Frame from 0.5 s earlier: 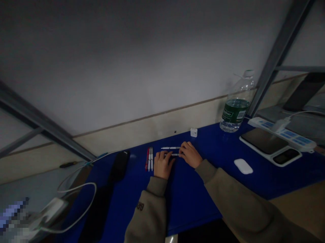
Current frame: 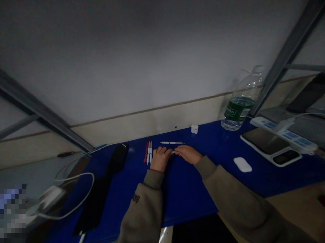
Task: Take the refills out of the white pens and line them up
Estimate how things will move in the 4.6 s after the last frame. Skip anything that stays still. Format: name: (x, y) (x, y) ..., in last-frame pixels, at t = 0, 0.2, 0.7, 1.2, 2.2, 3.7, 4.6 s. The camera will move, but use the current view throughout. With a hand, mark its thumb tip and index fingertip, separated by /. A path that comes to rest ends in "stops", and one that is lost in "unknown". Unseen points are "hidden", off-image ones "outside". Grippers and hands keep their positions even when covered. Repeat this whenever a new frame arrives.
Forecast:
gray pen end piece: hidden hidden hidden hidden hidden (177, 148) (192, 139)
left hand: (172, 154)/(172, 151) (172, 153)/(171, 152) (171, 152)/(171, 151) (175, 153)/(175, 150) (176, 154)/(174, 151) (175, 154)/(170, 159) (172, 151)/(171, 152)
right hand: (176, 153)/(173, 153) (176, 152)/(173, 154) (177, 147)/(175, 148) (178, 146)/(175, 143) (177, 151)/(173, 145) (178, 148)/(176, 145) (198, 138)/(195, 133)

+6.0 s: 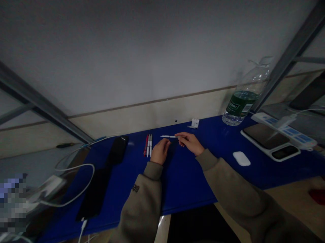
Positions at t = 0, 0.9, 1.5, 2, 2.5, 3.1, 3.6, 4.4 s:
right hand: (179, 139)/(175, 136) (186, 130)/(175, 140) stops

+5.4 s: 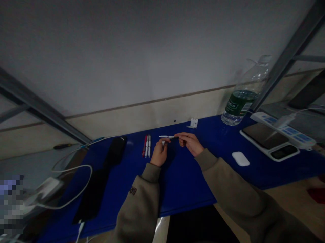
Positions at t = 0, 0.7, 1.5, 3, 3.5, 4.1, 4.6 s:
white pen: (165, 142) (170, 146) (167, 147) (169, 144) stops
gray pen end piece: (190, 127) (190, 127) (190, 126) (176, 138) (173, 142) hidden hidden
left hand: (167, 143)/(169, 141) (173, 148)/(170, 147) (172, 144)/(166, 154) (170, 144)/(166, 152) (173, 148)/(170, 147) stops
right hand: (180, 136)/(176, 136) (174, 143)/(170, 144) (189, 131)/(190, 126) (180, 136)/(176, 135) (175, 142)/(172, 142) (174, 141)/(176, 146) (174, 144)/(173, 143)

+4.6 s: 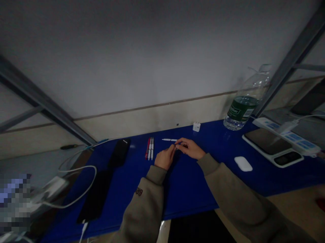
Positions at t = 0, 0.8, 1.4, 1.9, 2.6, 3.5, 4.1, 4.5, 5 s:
white pen: (175, 146) (176, 147) (177, 147) (165, 145) (184, 140) (197, 140) stops
left hand: (177, 150)/(175, 149) (177, 151)/(176, 151) (179, 151)/(178, 150) (163, 140)/(163, 140) (179, 149)/(179, 148) (179, 151)/(177, 153) stops
right hand: (177, 146)/(176, 146) (177, 146)/(179, 151) (177, 144)/(184, 151) (175, 149)/(172, 143) (193, 130)/(186, 136) (211, 130)/(203, 140) (207, 130)/(203, 140) stops

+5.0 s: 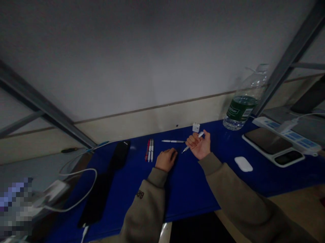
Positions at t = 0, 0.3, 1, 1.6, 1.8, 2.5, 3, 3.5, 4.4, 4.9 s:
white pen: (193, 142) (193, 142) (194, 141) (193, 142) (193, 142) (193, 141) (194, 142) (193, 141) (186, 136) (174, 147)
left hand: (177, 153)/(176, 154) (177, 153)/(176, 154) (177, 153)/(176, 154) (177, 153)/(176, 154) (177, 153)/(177, 154) (178, 153)/(177, 154) (178, 153)/(177, 154) (177, 153)/(177, 154) (169, 146)/(171, 149) (175, 149)/(175, 149)
right hand: (204, 130)/(201, 141) (204, 129)/(201, 141) (204, 130)/(201, 141) (205, 130)/(201, 141) (206, 130)/(201, 141) (207, 130)/(202, 141) (206, 131)/(202, 142) (207, 130)/(201, 139) (186, 136)/(181, 136) (176, 151)/(172, 148)

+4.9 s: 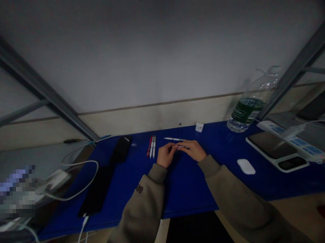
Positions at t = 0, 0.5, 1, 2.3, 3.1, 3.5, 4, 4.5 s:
white pen: (177, 145) (174, 140) (185, 144) (170, 144) (162, 143) (158, 144) stops
left hand: (177, 146)/(177, 147) (169, 141)/(169, 143) (183, 153)/(182, 151) (169, 148)/(167, 151) (162, 146)/(161, 148) (159, 146)/(157, 148) (158, 145)/(156, 147) (158, 143)/(151, 143)
right hand: (179, 149)/(175, 145) (186, 138)/(185, 137) (188, 135)/(189, 137) (180, 142)/(179, 145) (180, 142)/(180, 146) (185, 138)/(185, 144) stops

